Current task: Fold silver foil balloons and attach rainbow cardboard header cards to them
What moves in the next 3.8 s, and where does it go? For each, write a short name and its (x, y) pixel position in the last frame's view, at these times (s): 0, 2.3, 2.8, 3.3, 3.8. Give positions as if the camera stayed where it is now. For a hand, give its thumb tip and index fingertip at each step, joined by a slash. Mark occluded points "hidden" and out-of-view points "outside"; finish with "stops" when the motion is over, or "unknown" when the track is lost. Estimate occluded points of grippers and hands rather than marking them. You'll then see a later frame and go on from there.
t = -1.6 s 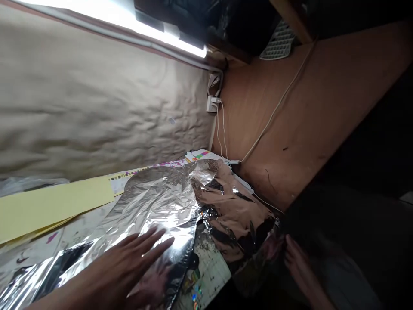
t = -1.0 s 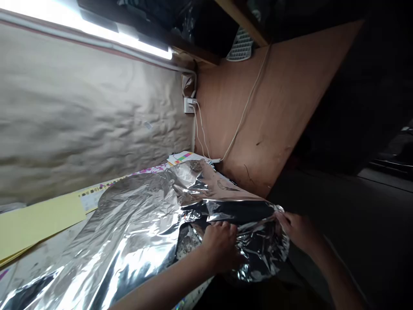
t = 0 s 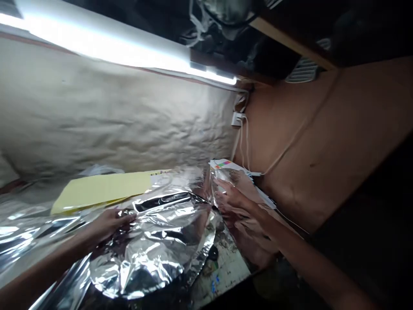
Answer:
silver foil balloon: (154, 244) (123, 190) (151, 301) (179, 208) (179, 212)
left hand: (141, 213)/(131, 224) (146, 252)/(151, 229) (115, 302)/(121, 299) (139, 221)/(135, 228) (147, 213)/(142, 191)
right hand: (213, 191)/(211, 180) (190, 173)/(183, 181) (209, 297)/(194, 275) (204, 207)/(213, 213) (203, 195)/(204, 183)

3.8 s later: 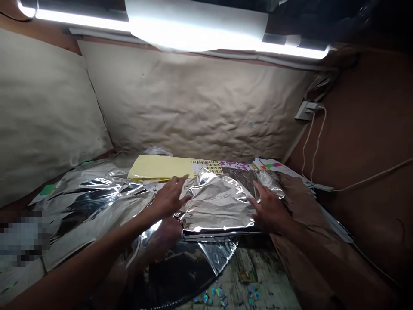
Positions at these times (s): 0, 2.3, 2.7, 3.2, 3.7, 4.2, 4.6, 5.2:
silver foil balloon: (218, 205) (207, 180) (198, 248) (197, 225) (198, 229) (192, 229) (194, 228) (195, 225)
left hand: (192, 198)/(189, 176) (177, 188)/(178, 186) (166, 268)/(180, 258) (169, 239)/(172, 216) (164, 250)/(178, 230) (164, 258)/(173, 234) (170, 226)/(170, 225) (166, 219)/(154, 225)
right hand: (248, 196)/(250, 182) (240, 176)/(240, 177) (226, 253)/(218, 250) (227, 236)/(226, 208) (228, 234)/(221, 210) (222, 246)/(210, 238) (216, 212)/(224, 227) (221, 212)/(222, 208)

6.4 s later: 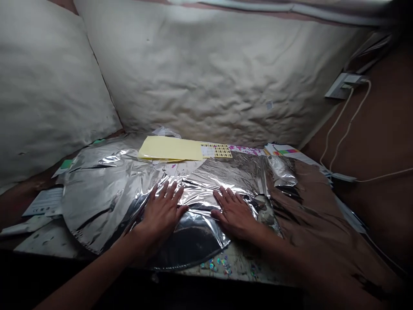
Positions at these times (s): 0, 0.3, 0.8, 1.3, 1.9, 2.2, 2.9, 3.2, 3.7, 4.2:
silver foil balloon: (200, 207) (214, 248) (204, 246) (199, 217) (204, 226) (210, 243) (211, 210) (211, 209) (221, 213) (215, 215)
left hand: (187, 204)/(186, 186) (200, 221)/(204, 199) (187, 257)/(201, 247) (190, 229)/(184, 205) (194, 252)/(210, 230) (184, 282)/(211, 245) (205, 209)/(200, 194) (201, 208)/(193, 185) (219, 224)/(216, 198) (214, 224)/(214, 200)
right hand: (211, 212)/(214, 192) (238, 246)/(221, 235) (223, 273)/(206, 262) (215, 226)/(223, 200) (220, 278)/(213, 228) (238, 280)/(214, 243) (221, 214)/(225, 197) (222, 216)/(232, 193) (226, 219)/(230, 196) (215, 233)/(216, 206)

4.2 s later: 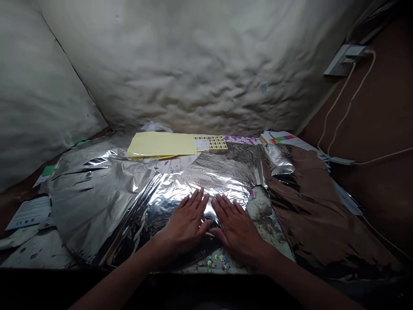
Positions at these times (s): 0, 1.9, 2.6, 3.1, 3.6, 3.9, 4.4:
silver foil balloon: (210, 211) (225, 217) hidden hidden (202, 293) (202, 293) (221, 267)
rainbow-topped cardboard sleeve: hidden (252, 115) (212, 187) (225, 195) (210, 196) (199, 203) (179, 194)
left hand: (211, 220)/(210, 195) (210, 190)/(214, 173) (219, 199)/(212, 187) (231, 211)/(226, 195) (222, 230)/(240, 174) (212, 227)/(220, 177) (181, 219)/(192, 173)
right hand: (212, 228)/(212, 201) (272, 110)/(267, 114) (265, 214)/(256, 196) (262, 220)/(250, 206) (241, 202)/(230, 195) (236, 201)/(225, 189) (248, 281)/(236, 270)

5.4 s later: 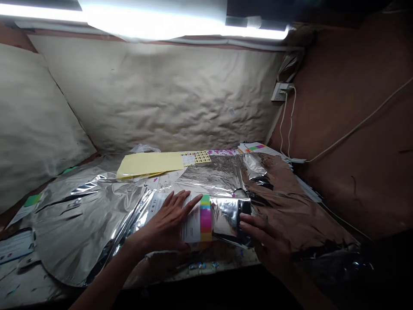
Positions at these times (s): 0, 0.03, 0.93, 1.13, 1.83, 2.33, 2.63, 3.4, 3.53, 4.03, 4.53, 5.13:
silver foil balloon: (230, 220) (230, 220) (240, 213) (242, 215) (242, 211) hidden hidden hidden hidden hidden hidden hidden
rainbow-topped cardboard sleeve: (179, 218) (180, 217) (185, 207) (187, 209) (187, 209) (197, 213) (194, 210) (205, 205) (201, 212) (203, 212) (208, 234) (213, 238)
left hand: (187, 250)/(201, 198) (187, 248)/(201, 198) (196, 224)/(206, 196) (197, 224)/(206, 199) (203, 227)/(214, 204) (212, 230)/(220, 200) (214, 226)/(219, 197) (206, 184)/(207, 177) (203, 186)/(204, 183) (201, 191)/(203, 187) (203, 199)/(200, 197) (195, 205)/(202, 203)
right hand: (254, 233)/(244, 224) (253, 233)/(244, 225) (245, 227)/(250, 220) (245, 229)/(245, 207) (239, 217)/(252, 193) (228, 221)/(226, 197) (209, 227)/(210, 206) (210, 180)/(205, 172) (207, 185)/(203, 183) (206, 185)/(202, 185) (206, 197)/(208, 195) (218, 200)/(213, 200)

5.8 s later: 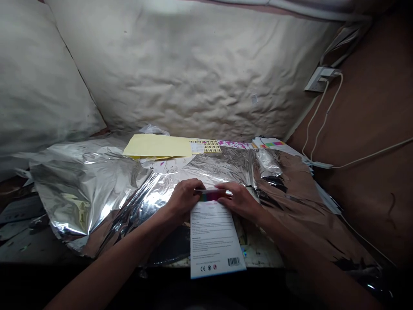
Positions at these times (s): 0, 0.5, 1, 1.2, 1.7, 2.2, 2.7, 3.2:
rainbow-topped cardboard sleeve: (216, 232) (214, 234) (213, 237) (211, 238) (206, 230) (201, 225) (196, 227) (194, 228)
left hand: (198, 195)/(206, 193) (206, 199)/(211, 199) (204, 202)/(211, 199) (205, 205)/(212, 204) (206, 188)/(203, 180) (210, 188)/(209, 195) (207, 187)/(200, 196) (205, 185)/(196, 196)
right hand: (220, 198)/(215, 187) (216, 210)/(213, 203) (214, 209)/(212, 207) (214, 206)/(215, 207) (217, 199)/(218, 202) (218, 191)/(216, 193) (212, 190)/(211, 188) (212, 186)/(212, 190)

